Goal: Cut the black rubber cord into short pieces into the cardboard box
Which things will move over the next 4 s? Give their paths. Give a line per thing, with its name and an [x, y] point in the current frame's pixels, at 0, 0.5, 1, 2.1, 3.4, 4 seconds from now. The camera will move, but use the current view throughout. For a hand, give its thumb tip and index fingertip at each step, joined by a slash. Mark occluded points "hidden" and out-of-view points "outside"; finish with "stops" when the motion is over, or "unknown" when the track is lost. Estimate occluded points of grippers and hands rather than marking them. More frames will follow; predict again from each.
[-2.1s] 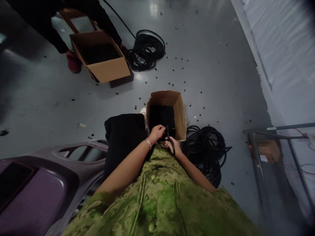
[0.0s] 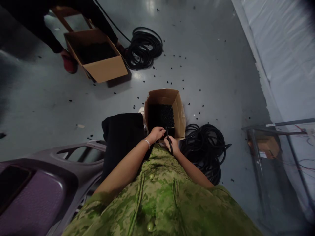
black rubber cord: [165, 130] [164, 129] [164, 129] [162, 124] [164, 125] [164, 127]
left hand: [166, 131]/[165, 134] [164, 129]/[164, 132] [164, 128]/[164, 131] [162, 125]/[161, 125] [163, 127]/[164, 128] [164, 127]/[164, 128]

